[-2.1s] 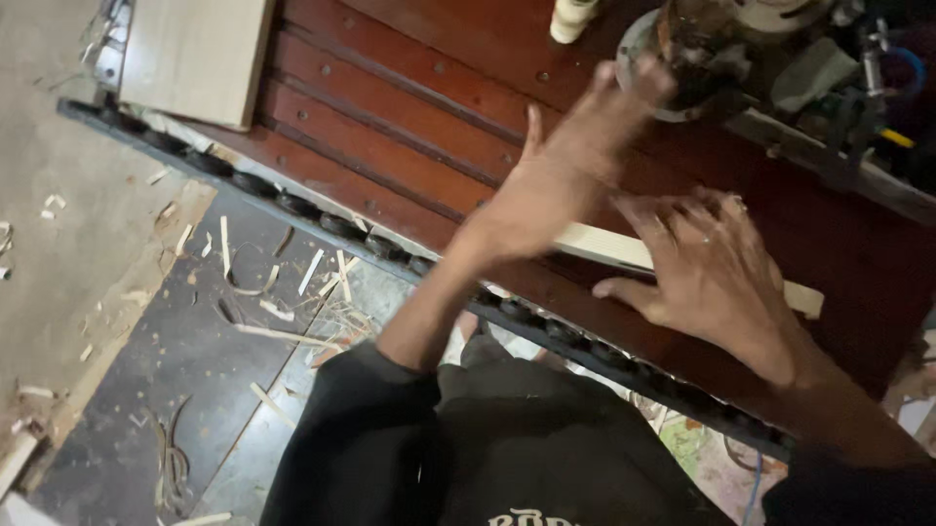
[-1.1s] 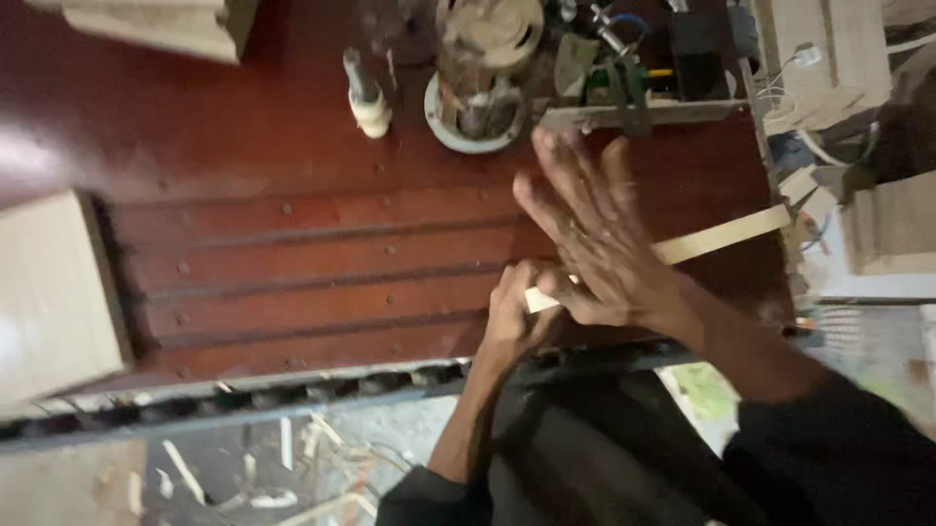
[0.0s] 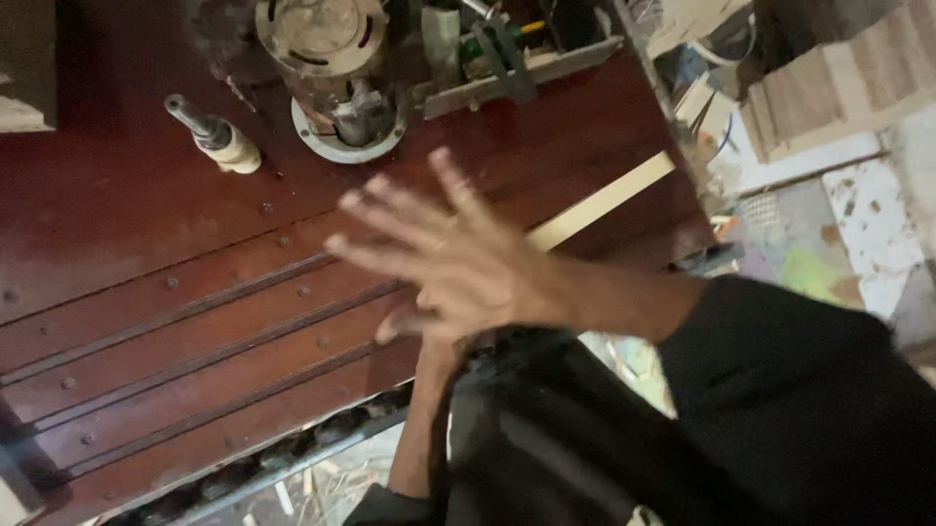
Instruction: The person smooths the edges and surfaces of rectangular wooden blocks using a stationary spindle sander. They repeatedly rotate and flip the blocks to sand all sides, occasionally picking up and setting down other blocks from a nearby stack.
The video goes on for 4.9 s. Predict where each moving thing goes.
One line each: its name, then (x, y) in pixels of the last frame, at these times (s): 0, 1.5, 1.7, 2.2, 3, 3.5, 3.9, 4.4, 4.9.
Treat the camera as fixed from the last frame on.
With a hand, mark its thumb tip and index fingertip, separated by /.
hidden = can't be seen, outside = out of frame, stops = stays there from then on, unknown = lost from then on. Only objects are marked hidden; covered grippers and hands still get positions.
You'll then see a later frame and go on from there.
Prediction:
light wooden rectangular board: (553, 235) (539, 260) (534, 252) (420, 276) (373, 283) (440, 280) (417, 270) (298, 262) (252, 349)
left hand: (491, 276)/(476, 260) (379, 330)/(352, 293) (423, 266)/(366, 262) (244, 448)/(189, 452) (354, 363)/(293, 335) (410, 359)/(355, 327) (390, 350)/(331, 320) (267, 346)/(212, 310) (285, 444)/(223, 456)
right hand: (435, 319)/(400, 236) (383, 407)/(313, 329) (409, 399)/(331, 326) (512, 285)/(524, 227) (423, 359)/(395, 299) (466, 312)/(446, 267) (439, 292)/(424, 257) (317, 272)/(303, 244) (289, 348)/(242, 338)

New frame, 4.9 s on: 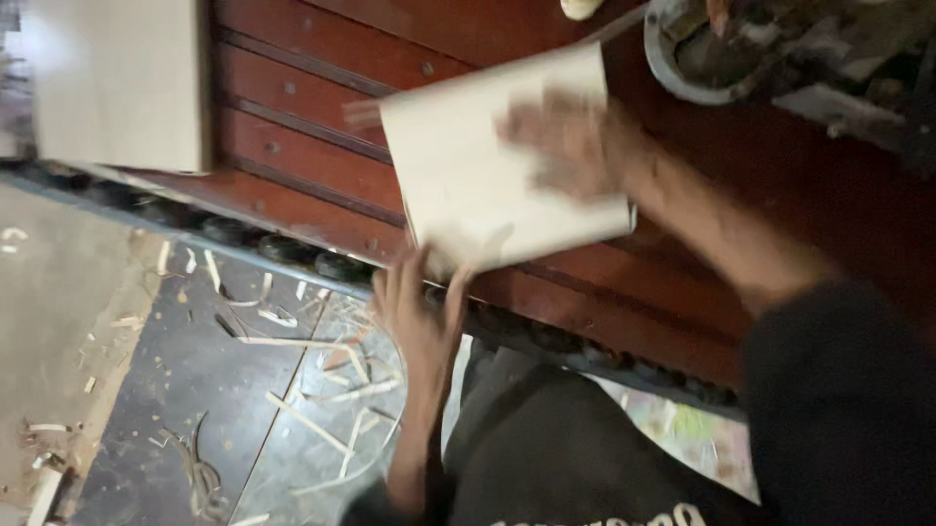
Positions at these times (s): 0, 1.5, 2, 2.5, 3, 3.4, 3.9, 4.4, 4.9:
light wooden rectangular board: (506, 161) (745, 249) (705, 240) (760, 279) (829, 263) (833, 260) (831, 264) (844, 265) (792, 235)
left hand: (468, 264)/(420, 233) (909, 275)/outside (593, 252)/(584, 201) (639, 264)/(646, 245) (691, 266)/(693, 249) (698, 257)/(698, 235) (702, 264)/(705, 241) (702, 264)/(711, 248) (660, 245)/(657, 225)
right hand: (530, 185)/(503, 142) (744, 256)/(748, 177) (922, 165)/outside (719, 277)/(828, 135) outside outside outside outside (588, 298)/(595, 138)

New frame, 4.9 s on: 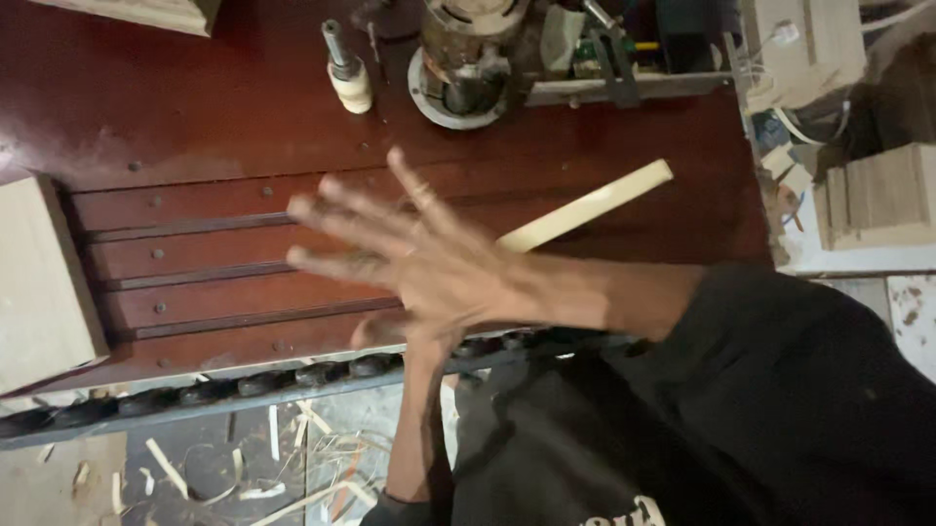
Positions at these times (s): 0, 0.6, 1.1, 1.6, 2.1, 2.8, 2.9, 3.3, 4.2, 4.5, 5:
light wooden rectangular board: (544, 229) (567, 242) (548, 252) (560, 223) (414, 242) outside stops
light wooden rectangular board: hidden hidden hidden hidden hidden outside outside outside (374, 218) (408, 215) (499, 217)
left hand: (473, 278)/(463, 266) (479, 291)/(473, 275) (469, 294)/(463, 287) (442, 274)/(457, 279) (298, 320)/(287, 310) (80, 301)/(66, 298) (95, 181)/(55, 171) (119, 3)/outside (370, 320)/(318, 272) (395, 295)/(344, 247) (466, 293)/(433, 251)
right hand: (394, 348)/(330, 237) (401, 311)/(365, 248) (669, 137)/(631, 93) (383, 441)/(294, 404) (476, 248)/(468, 190) (59, 237)/(70, 231) (204, 181)/(197, 164) (297, 203)/(300, 197) (420, 317)/(408, 228) (440, 317)/(416, 243) (525, 265)/(524, 207)

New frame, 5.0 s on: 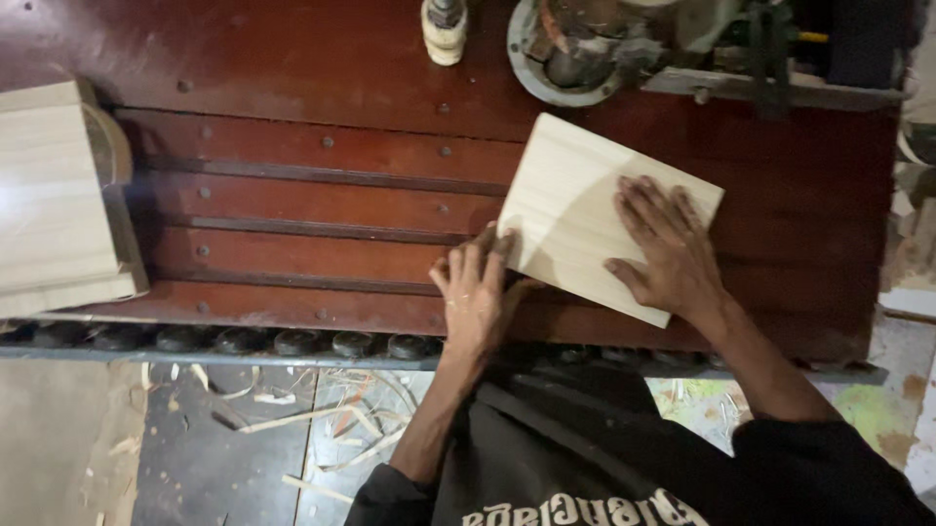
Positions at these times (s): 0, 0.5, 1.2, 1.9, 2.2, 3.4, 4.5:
light wooden rectangular board: (608, 218) (524, 174) (367, 140) (507, 380) (622, 446) (592, 309) (572, 281)
left hand: (531, 282)/(505, 230) (469, 250)/(431, 201) (377, 241)/(318, 216) (437, 404)/(360, 349) outside/(553, 272) (487, 200)/(447, 122) (774, 268)/(703, 164)
right hand: (605, 263)/(619, 194) (540, 217)/(538, 171) (420, 154)/(392, 129) (534, 322)/(527, 260) (532, 339)/(533, 304) (696, 285)/(759, 138) (614, 254)/(613, 244)

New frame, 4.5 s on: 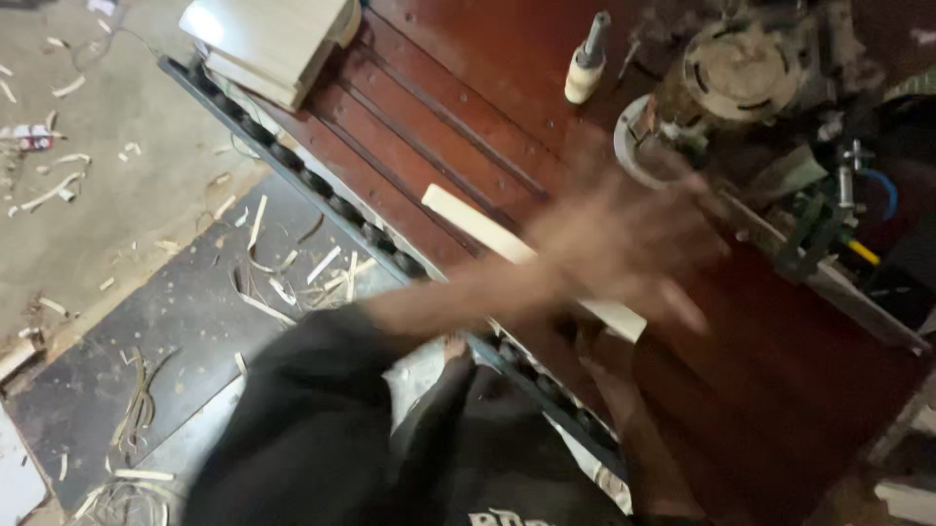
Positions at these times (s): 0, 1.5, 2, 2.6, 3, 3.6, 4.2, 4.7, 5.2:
light wooden rectangular board: (529, 266) (530, 255) (524, 222) (529, 252) (526, 243) (543, 248) (573, 269) (531, 188) (480, 124)
left hand: (649, 304)/(657, 233) (700, 308)/(709, 216) (600, 253)/(637, 184) (446, 231)/(400, 195) (445, 237)/(447, 207) (475, 265)/(486, 209) (494, 281)/(509, 227) (462, 215)/(468, 157) (419, 169)/(409, 111)
right hand: (580, 297)/(585, 291) (580, 291)/(613, 264) (617, 284)/(683, 261) (620, 242)/(651, 220) (491, 313)/(513, 272) (517, 286)/(555, 237) (565, 299)/(600, 262) (529, 215)/(545, 187) (490, 141)/(492, 115)

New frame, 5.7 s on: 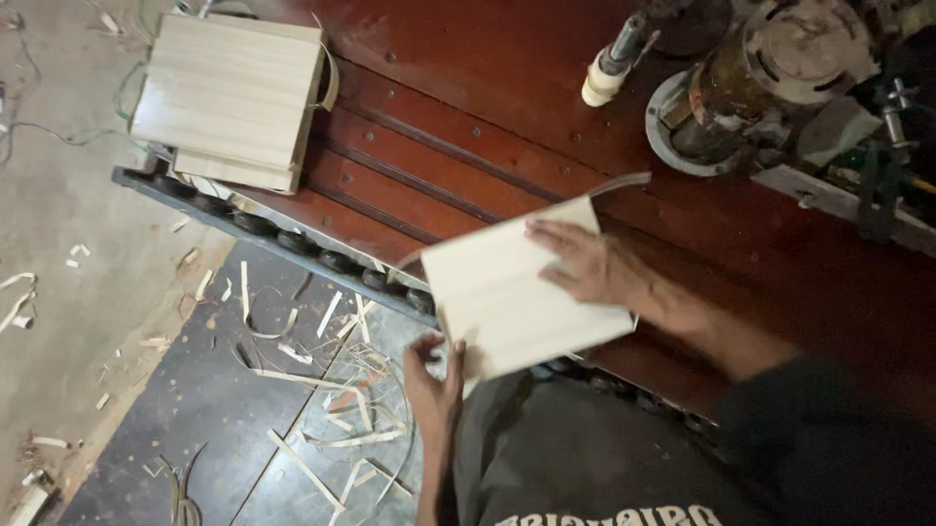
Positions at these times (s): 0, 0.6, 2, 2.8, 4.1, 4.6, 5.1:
light wooden rectangular board: (526, 288) (617, 255) (626, 240) (565, 213) (573, 237) (549, 234) (550, 244)
left hand: (459, 336)/(445, 333) (546, 403)/(481, 233) (560, 136)/(536, 80) (892, 331)/(886, 216) (542, 70)/outside (867, 309)/(866, 195) (749, 253)/(693, 143)
right hand: (535, 269)/(524, 217) (622, 260)/(623, 224) (769, 209)/(882, 81) (635, 261)/(646, 237) (622, 271)/(624, 253) (617, 272)/(621, 257) (615, 276)/(622, 253)

